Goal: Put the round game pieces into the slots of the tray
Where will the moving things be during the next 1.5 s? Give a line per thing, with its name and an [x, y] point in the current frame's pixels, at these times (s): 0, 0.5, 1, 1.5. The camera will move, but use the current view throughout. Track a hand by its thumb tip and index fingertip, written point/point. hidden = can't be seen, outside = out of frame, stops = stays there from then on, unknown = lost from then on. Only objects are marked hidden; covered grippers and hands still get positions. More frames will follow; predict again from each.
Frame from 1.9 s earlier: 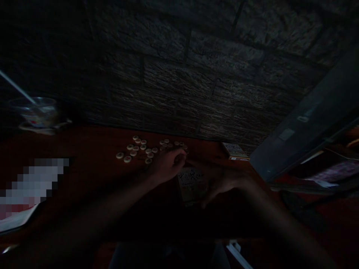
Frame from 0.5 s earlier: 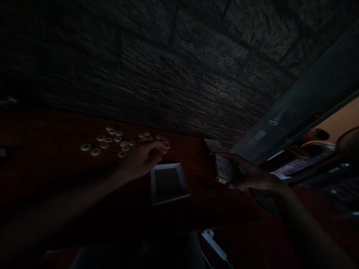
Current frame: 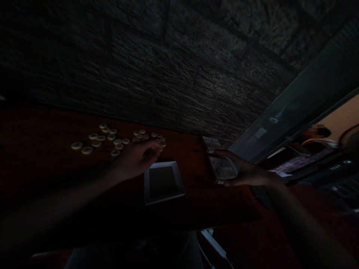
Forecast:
shallow white box tray: [163, 182] [165, 183] [153, 191] [153, 191]
left hand: [158, 152]/[162, 152] [151, 165]/[155, 167] [143, 148]/[148, 151] [124, 123]/[130, 126]
right hand: [222, 183]/[212, 152] [169, 158]/[165, 160] [163, 167]/[160, 171] [164, 163]/[161, 167]

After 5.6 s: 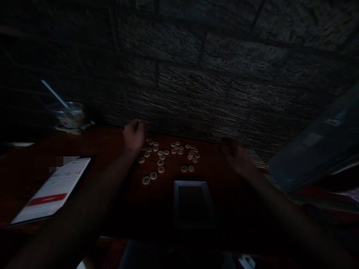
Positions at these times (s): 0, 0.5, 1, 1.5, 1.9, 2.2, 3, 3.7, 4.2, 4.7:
left hand: [144, 125]/[149, 124] [151, 132]/[155, 133] [146, 134]/[148, 134] [155, 145]/[155, 144] [155, 144]/[157, 143] [164, 156]/[165, 151] [163, 157]/[167, 155] [147, 130]/[150, 129] [156, 137]/[159, 137] [176, 153]/[176, 153]
right hand: [219, 147]/[221, 140] [201, 156]/[196, 149] [197, 163]/[189, 158] [199, 161]/[192, 159] [198, 162]/[192, 161] [198, 162]/[192, 160] [198, 162]/[192, 161] [199, 160]/[193, 154] [194, 166]/[186, 161] [195, 163]/[188, 166]

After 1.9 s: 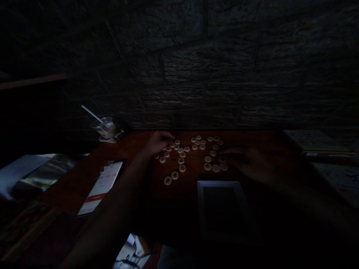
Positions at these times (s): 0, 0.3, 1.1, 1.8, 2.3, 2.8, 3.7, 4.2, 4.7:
left hand: [174, 142]/[176, 141] [185, 153]/[185, 148] [184, 154]/[187, 152] [164, 129]/[167, 127] [174, 134]/[177, 133] [197, 148]/[198, 148] [193, 142]/[197, 144] [203, 151]/[205, 154] [200, 146]/[204, 149]
right hand: [225, 157]/[218, 155] [225, 156]/[218, 155] [225, 157]/[218, 155] [226, 154]/[217, 148] [220, 162]/[209, 157] [221, 159]/[213, 162] [225, 151]/[218, 152] [223, 162]/[209, 160] [223, 160]/[216, 159]

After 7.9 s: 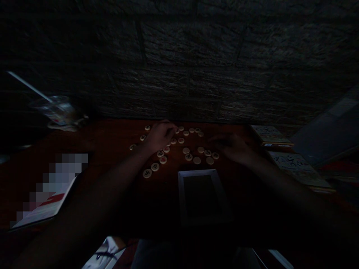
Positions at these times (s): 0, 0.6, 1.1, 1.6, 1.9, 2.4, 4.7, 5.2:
right hand: [212, 143]/[206, 143] [201, 152]/[200, 154] [203, 144]/[200, 149] [204, 161]/[199, 160] [205, 148]/[205, 154] [204, 138]/[196, 137] [205, 142]/[206, 146] [206, 144]/[208, 146]

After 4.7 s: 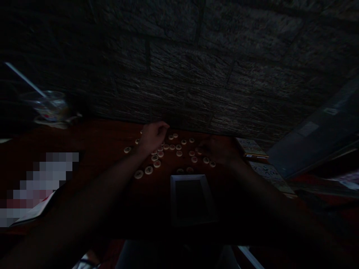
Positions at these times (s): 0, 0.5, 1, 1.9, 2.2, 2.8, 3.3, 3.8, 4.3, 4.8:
round wooden game piece with dark character: hidden hidden [202, 150] [197, 146] [193, 144] [195, 153] [195, 151] [194, 153] [196, 156] [193, 154]
left hand: [166, 127]/[171, 129] [177, 127]/[175, 122] [183, 134]/[182, 130] [185, 112]/[184, 117] [192, 144]/[191, 143] [194, 152]/[194, 147] [195, 155]/[196, 148] [197, 158]/[198, 148] [197, 159]/[200, 154] [195, 153]/[197, 148]
right hand: [197, 150]/[197, 153] [198, 152]/[199, 153] [198, 152]/[201, 153] [198, 146]/[195, 147] [194, 146]/[193, 143] [193, 158]/[191, 151] [196, 157]/[193, 155] [196, 152]/[194, 157] [195, 154]/[196, 160] [196, 153]/[193, 155]

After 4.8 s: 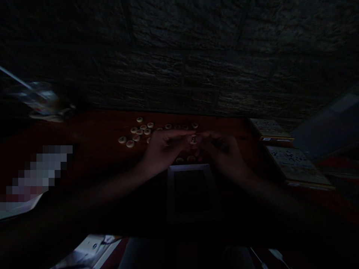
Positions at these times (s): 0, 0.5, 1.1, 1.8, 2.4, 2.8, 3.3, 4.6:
left hand: [195, 138]/[197, 133] [198, 148]/[203, 137] [194, 139]/[198, 135] [197, 138]/[196, 138] [199, 144]/[198, 133] [196, 138]/[195, 130] [199, 141]/[195, 135] [197, 144]/[195, 131]
right hand: [195, 139]/[192, 142] [193, 142]/[195, 146] [189, 146]/[195, 139] [194, 141]/[192, 143] [192, 143]/[195, 134] [194, 144]/[193, 133] [194, 147]/[191, 135] [193, 144]/[196, 135]

